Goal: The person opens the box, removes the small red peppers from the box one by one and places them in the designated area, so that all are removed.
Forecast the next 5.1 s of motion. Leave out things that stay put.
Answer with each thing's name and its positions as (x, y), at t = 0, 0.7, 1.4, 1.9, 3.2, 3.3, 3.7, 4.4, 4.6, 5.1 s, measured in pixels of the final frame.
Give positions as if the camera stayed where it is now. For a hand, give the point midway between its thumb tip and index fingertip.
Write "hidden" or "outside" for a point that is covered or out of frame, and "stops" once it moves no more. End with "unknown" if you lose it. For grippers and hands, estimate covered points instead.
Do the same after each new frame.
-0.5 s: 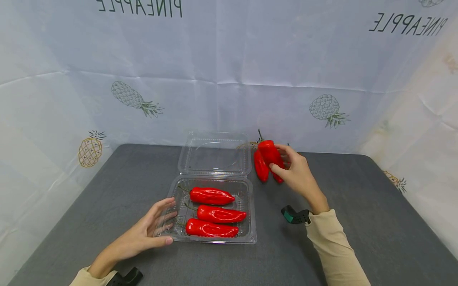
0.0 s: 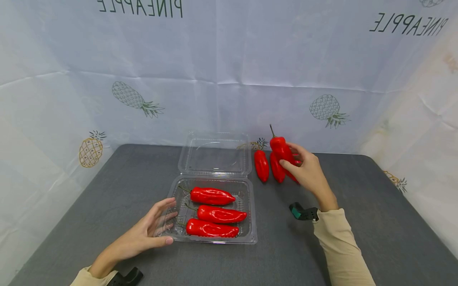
red pepper: (283, 153) (297, 154) (310, 157) (313, 161) (315, 168) (313, 168) (313, 168) (312, 166) stops
right hand: (285, 152) (300, 151) (314, 152) (319, 158) (322, 168) (322, 168) (322, 172) (321, 171) (321, 170) (319, 164)

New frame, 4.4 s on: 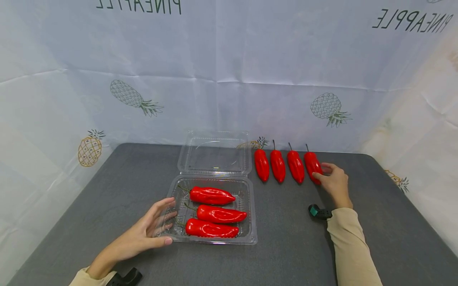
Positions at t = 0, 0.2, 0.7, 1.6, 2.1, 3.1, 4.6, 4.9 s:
right hand: (322, 170) (322, 169) (320, 164) (303, 160) (289, 162) (267, 169) (226, 202) (223, 207)

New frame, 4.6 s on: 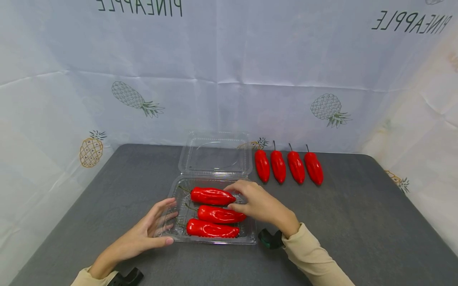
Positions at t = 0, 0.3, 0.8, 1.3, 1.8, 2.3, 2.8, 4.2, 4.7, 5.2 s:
red pepper: (221, 215) (221, 215) (221, 215) (218, 215) (218, 215) (218, 214) (219, 206) (239, 180) (254, 169) (260, 166)
right hand: (227, 202) (224, 207) (216, 215) (215, 217) (215, 216) (216, 217) (216, 209) (238, 177) (253, 165) (259, 162)

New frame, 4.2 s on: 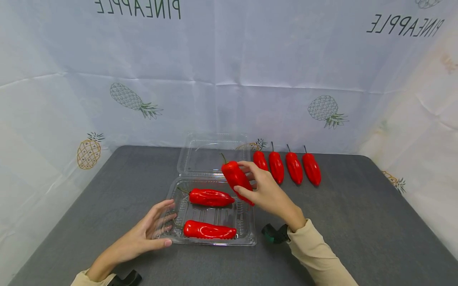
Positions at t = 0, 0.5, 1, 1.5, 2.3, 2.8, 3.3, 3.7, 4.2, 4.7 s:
red pepper: (238, 180) (252, 169) (258, 167) (259, 166) (281, 168) (296, 168) (307, 166) (316, 164) (325, 162) (328, 162)
right hand: (236, 178) (252, 166) (258, 162) (260, 162) (282, 164) (297, 164) (309, 161) (319, 158) (328, 157) (332, 158)

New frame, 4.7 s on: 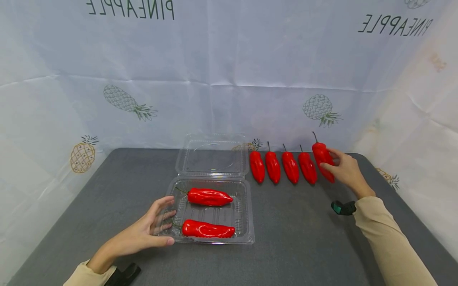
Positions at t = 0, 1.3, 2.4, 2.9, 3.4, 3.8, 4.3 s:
right hand: (327, 157) (330, 166) (332, 166) (330, 164) (320, 163) (310, 165) (295, 168)

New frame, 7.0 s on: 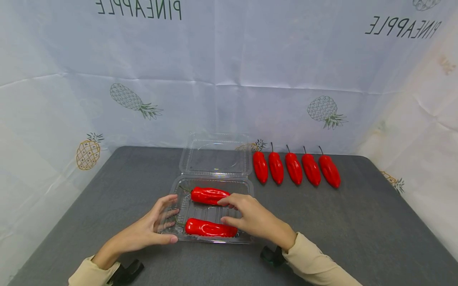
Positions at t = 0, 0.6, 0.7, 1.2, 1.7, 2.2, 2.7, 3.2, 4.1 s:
red pepper: (210, 228) (210, 228) (210, 228) (209, 229) (209, 228) (212, 228) (211, 225) (213, 211) (238, 190)
right hand: (220, 216) (210, 224) (208, 226) (205, 228) (204, 229) (206, 232) (206, 226) (208, 212) (235, 190)

